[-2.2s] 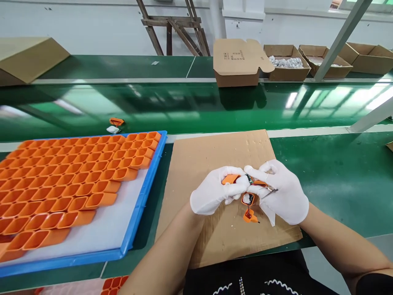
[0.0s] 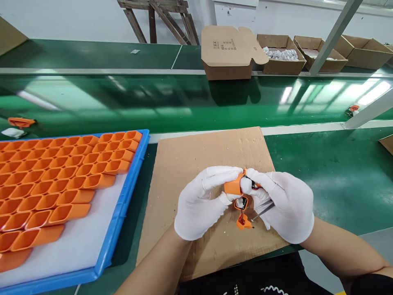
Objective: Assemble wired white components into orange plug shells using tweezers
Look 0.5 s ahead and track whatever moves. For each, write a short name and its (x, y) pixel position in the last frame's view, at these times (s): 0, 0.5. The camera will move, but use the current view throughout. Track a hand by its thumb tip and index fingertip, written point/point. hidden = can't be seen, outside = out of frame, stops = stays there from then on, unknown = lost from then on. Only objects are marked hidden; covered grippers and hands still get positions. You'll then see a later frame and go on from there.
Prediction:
metal tweezers: (263, 211) (248, 212)
right hand: (255, 183)/(246, 174) (255, 195)/(242, 175)

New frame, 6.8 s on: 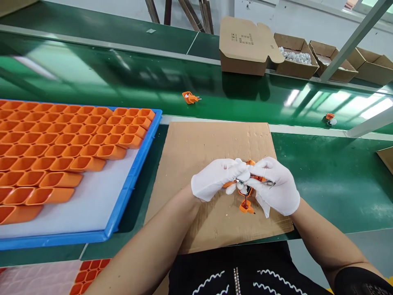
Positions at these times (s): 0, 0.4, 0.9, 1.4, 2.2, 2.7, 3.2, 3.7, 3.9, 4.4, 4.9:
orange plug shell: (229, 184) (225, 191) (230, 158) (235, 159) (241, 170) (242, 171) (246, 172) (246, 169) (246, 172) (242, 164) (241, 166)
wired white component with orange cap: (247, 176) (246, 187) (267, 165) (269, 163) (257, 171) (255, 173) (256, 175) (258, 171) (258, 173) (257, 167) (253, 170)
metal tweezers: (260, 179) (264, 184) (276, 179) (289, 174) (269, 175) (267, 191) (260, 193) (272, 179) (275, 176) (257, 191) (275, 185)
left hand: (253, 166)/(240, 183) (253, 177)/(236, 198) (239, 164)/(237, 141) (246, 170)/(237, 154) (246, 178)/(247, 162) (247, 177)/(247, 163) (252, 180)/(250, 167) (250, 173)/(253, 164) (250, 179)/(252, 166) (249, 174)/(245, 158) (248, 177)/(244, 158)
right hand: (247, 179)/(240, 173) (243, 194)/(238, 186) (262, 167)/(264, 156) (264, 166)/(266, 156) (261, 173)/(254, 157) (267, 174)/(256, 161) (268, 179)/(255, 165) (258, 174)/(250, 165) (254, 176)/(252, 171) (248, 183)/(244, 161) (255, 173)/(254, 163)

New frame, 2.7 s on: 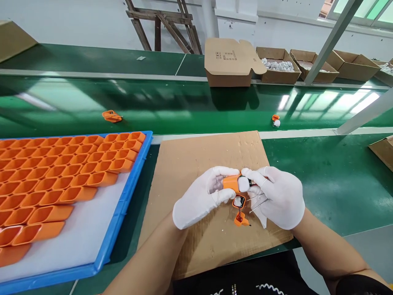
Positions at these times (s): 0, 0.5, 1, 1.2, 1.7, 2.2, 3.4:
metal tweezers: (258, 202) (253, 204) (262, 188) (265, 185) (247, 203) (264, 195) (264, 188)
left hand: (236, 190)/(236, 175) (241, 192)/(240, 178) (238, 186)/(243, 175) (239, 192)/(243, 177) (238, 186)/(233, 170) (237, 189)/(232, 170) (245, 193)/(238, 175)
right hand: (258, 183)/(244, 172) (260, 188)/(245, 175) (249, 185)/(239, 176) (244, 187)/(242, 182) (238, 195)/(231, 173) (242, 185)/(240, 175) (252, 178)/(249, 183)

